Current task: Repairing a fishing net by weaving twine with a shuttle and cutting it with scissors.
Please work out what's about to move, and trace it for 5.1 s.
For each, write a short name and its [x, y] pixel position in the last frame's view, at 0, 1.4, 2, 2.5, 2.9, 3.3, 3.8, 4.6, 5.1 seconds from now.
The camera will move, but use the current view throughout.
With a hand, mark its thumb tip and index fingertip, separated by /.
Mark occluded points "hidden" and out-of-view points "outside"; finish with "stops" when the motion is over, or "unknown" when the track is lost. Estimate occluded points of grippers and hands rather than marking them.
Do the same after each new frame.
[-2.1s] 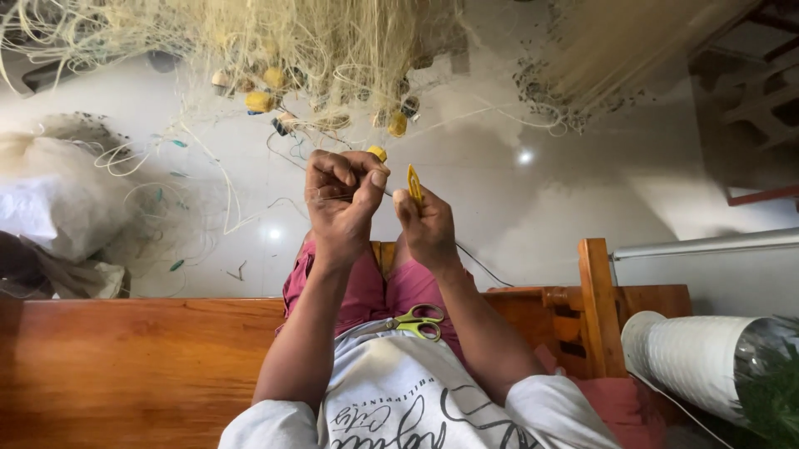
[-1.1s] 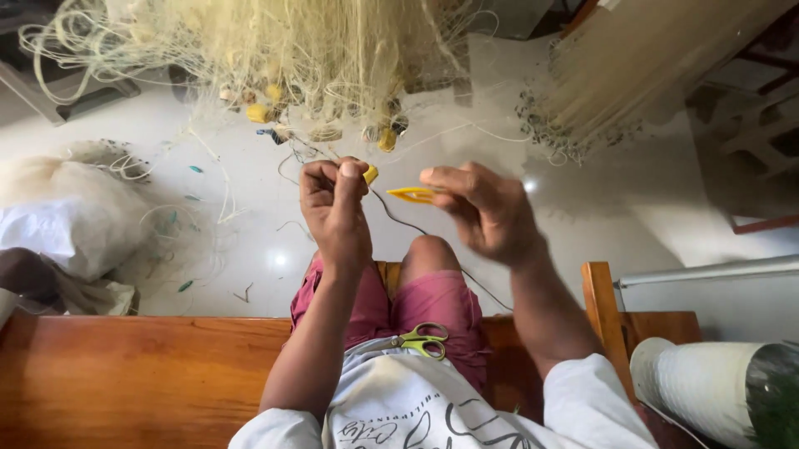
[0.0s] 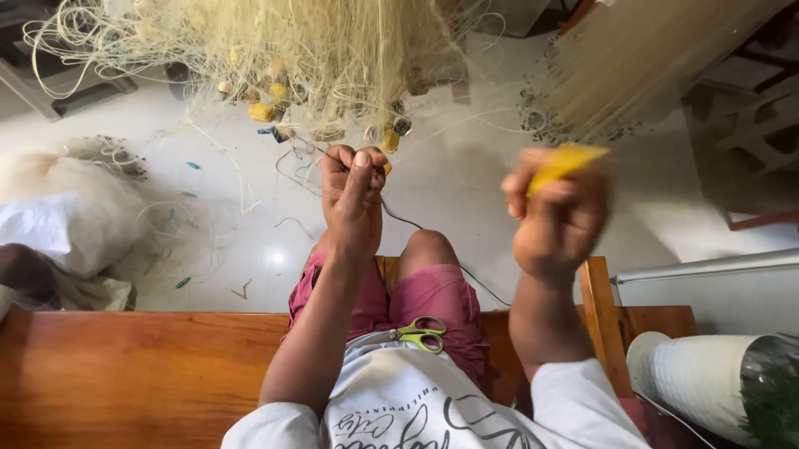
yellow netting shuttle: [559, 167] [455, 145] [468, 186] [458, 220] [453, 236] [466, 227] [441, 169] [392, 163] [583, 248]
yellow net float: [386, 167] [382, 171] hidden hidden hidden [392, 169] [351, 170] [360, 167] [346, 167]
left hand: [363, 154]/[352, 161] [363, 160]/[347, 174] [385, 159]/[372, 170] [423, 163]/[384, 168] [401, 161]/[377, 172] [328, 181]/[359, 182] [285, 193]/[314, 210] [293, 200]/[307, 202] [349, 194]/[323, 210]
right hand: [566, 190]/[538, 161] [423, 153]/[427, 141] [449, 193]/[443, 188] [442, 225]/[439, 213] [431, 236]/[421, 234] [444, 230]/[434, 218] [425, 174]/[419, 149] [371, 192]/[369, 168] [566, 256]/[576, 241]

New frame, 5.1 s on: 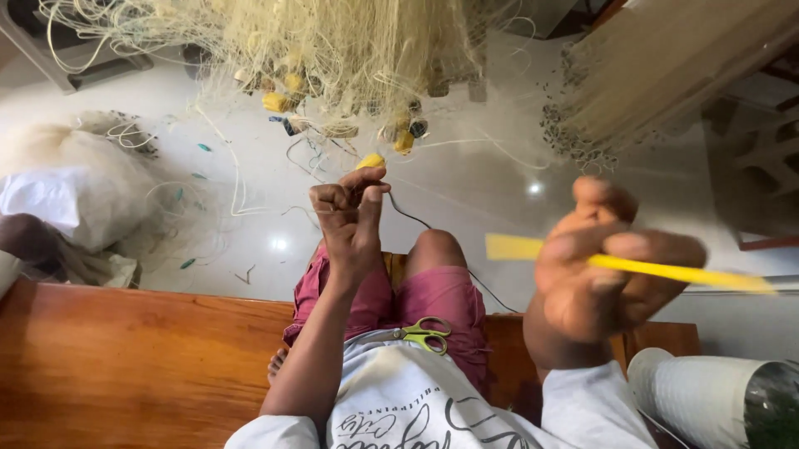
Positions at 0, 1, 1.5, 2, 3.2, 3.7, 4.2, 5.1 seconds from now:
yellow netting shuttle: [624, 264] [438, 126] [481, 133] [461, 118] [478, 152] [425, 160] [637, 304] [462, 368]
yellow net float: [371, 162] [373, 153] [385, 155] [393, 160] [391, 158] [380, 153] [397, 154] [400, 156]
left hand: [372, 190]/[345, 204] [347, 162]/[361, 182] [383, 180]/[359, 209] [389, 187]/[371, 220] [369, 165]/[365, 212] [378, 169]/[370, 208] [404, 171]/[387, 205] [413, 180]/[377, 211]
right hand: [606, 271]/[616, 257] [412, 144]/[400, 130] [465, 158]/[467, 132] [431, 133]/[412, 136] [440, 163]/[440, 146] [419, 170]/[412, 136] [595, 327]/[637, 300] [473, 354]/[451, 339]

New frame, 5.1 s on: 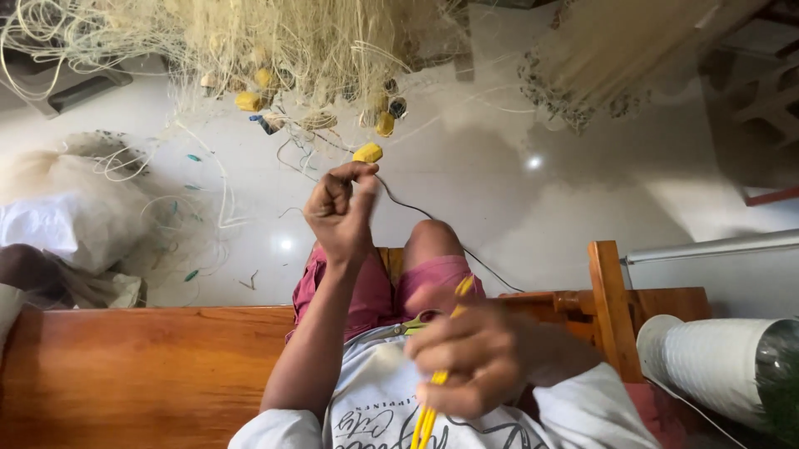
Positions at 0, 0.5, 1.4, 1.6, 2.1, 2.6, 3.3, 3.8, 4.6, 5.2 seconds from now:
yellow netting shuttle: [442, 368] [438, 136] [428, 148] [395, 163] [585, 301] [507, 325] [584, 295] [360, 244] [304, 225] [315, 233]
green-handled scissors: [411, 328] [411, 328] [411, 328] [411, 328] [411, 328] [411, 328] [411, 328] [411, 328] [426, 313] [481, 189]
yellow net float: [367, 153] [362, 159] [374, 158] [377, 149] [382, 155] [388, 154] [381, 161] [394, 156] [387, 151] [414, 165]
left hand: [383, 176]/[350, 212] [339, 158]/[333, 200] [360, 163]/[353, 202] [377, 172]/[366, 214] [390, 169]/[382, 214] [393, 175]/[362, 214] [418, 242]/[376, 222] [399, 199]/[410, 183] [332, 185]/[353, 194] [347, 196]/[363, 199]
right hand: [452, 354]/[430, 339] [408, 148]/[397, 144] [412, 156]/[404, 149] [396, 182]/[393, 144] [601, 323]/[601, 299] [499, 341]/[482, 326] [577, 290]/[528, 275] [392, 274]/[388, 242] [446, 317]/[430, 306] [503, 205]/[506, 172]

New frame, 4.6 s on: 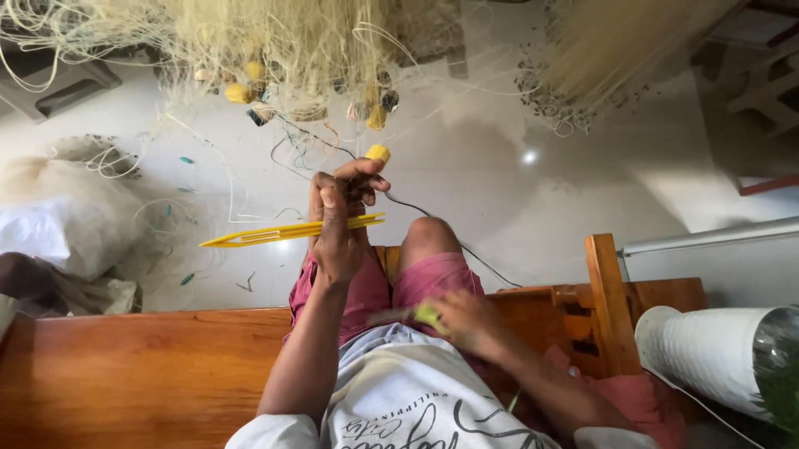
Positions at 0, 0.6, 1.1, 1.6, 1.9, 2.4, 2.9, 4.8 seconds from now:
yellow netting shuttle: [295, 231] [306, 239] [306, 241] [306, 240] [317, 217] [462, 234] [557, 221] [628, 177]
green-handled scissors: [422, 314] [472, 190] [471, 188] [469, 184] [471, 258] [413, 333] stops
yellow net float: [377, 155] [405, 168] [397, 168] [393, 165] [392, 155] [418, 144] [405, 154] [612, 125]
left hand: [322, 190]/[344, 198] [337, 201]/[354, 203] [335, 202]/[351, 201] [340, 199]/[356, 206] [358, 178]/[365, 185] [466, 181]/[465, 170] [430, 179]/[435, 179] unknown
right hand: [442, 318]/[426, 307] [496, 205]/[498, 172] [494, 202]/[497, 170] [493, 197]/[494, 166] [479, 272]/[471, 237] [457, 269]/[478, 240] [573, 200]/[534, 202] [687, 149]/[663, 120]

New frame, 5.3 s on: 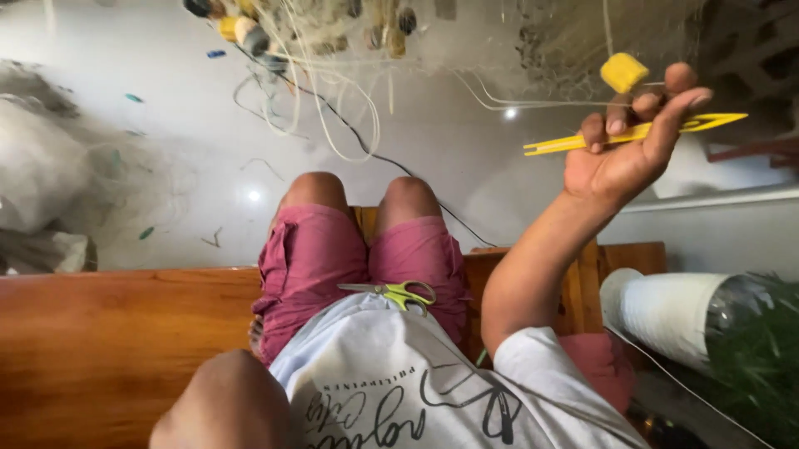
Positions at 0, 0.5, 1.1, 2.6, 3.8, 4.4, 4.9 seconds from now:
yellow netting shuttle: [634, 133] [622, 133] [712, 137] [550, 158] [531, 174] [504, 174] [498, 171]
yellow net float: [623, 72] [597, 65] [737, 70] [494, 14] stops
beige and gray net float: [251, 35] [251, 35] [246, 44] [375, 147] [364, 178] [335, 164] [336, 166]
right hand: [696, 107]/[677, 69] [682, 108]/[657, 73] outside [585, 118]/[572, 98] [556, 138]/[539, 128] [520, 133]/[507, 128] [491, 134]/[483, 134]

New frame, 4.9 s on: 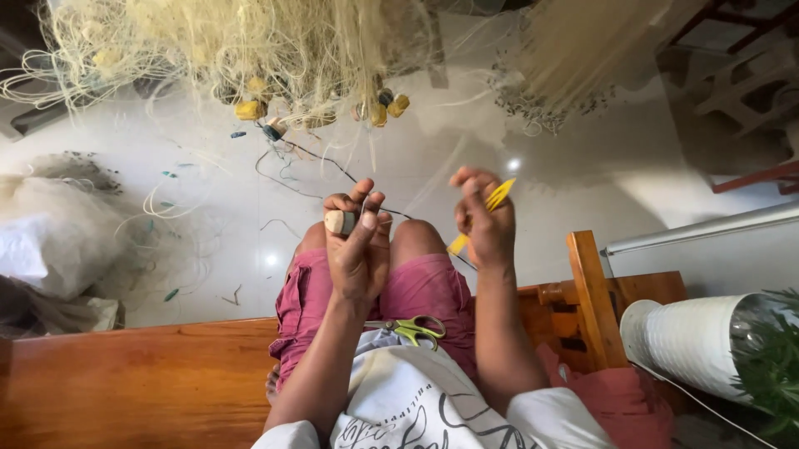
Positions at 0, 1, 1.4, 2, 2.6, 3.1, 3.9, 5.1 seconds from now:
yellow netting shuttle: [482, 216] [462, 286] [496, 282] [467, 234] [473, 239] [469, 235] [464, 239] [455, 331]
green-handled scissors: [407, 328] [436, 284] [463, 286] [434, 205] [442, 212] [438, 205] [436, 208] [413, 331]
beige and gray net float: [340, 222] [227, 226] [257, 213] [303, 229] [307, 240] [311, 240] [319, 244] [261, 226]
left hand: [371, 216]/[349, 207] [249, 226]/[273, 229] [308, 209]/[306, 225] [349, 225]/[353, 241] [359, 230]/[372, 218] [359, 229]/[370, 201] [369, 233]/[370, 199] [295, 224]/[295, 201]
right hand: [472, 185]/[465, 185] [456, 309]/[435, 277] [446, 297]/[446, 252] [455, 218]/[447, 191] [462, 220]/[456, 195] [457, 216]/[451, 190] [452, 220]/[447, 193] [440, 337]/[412, 320]

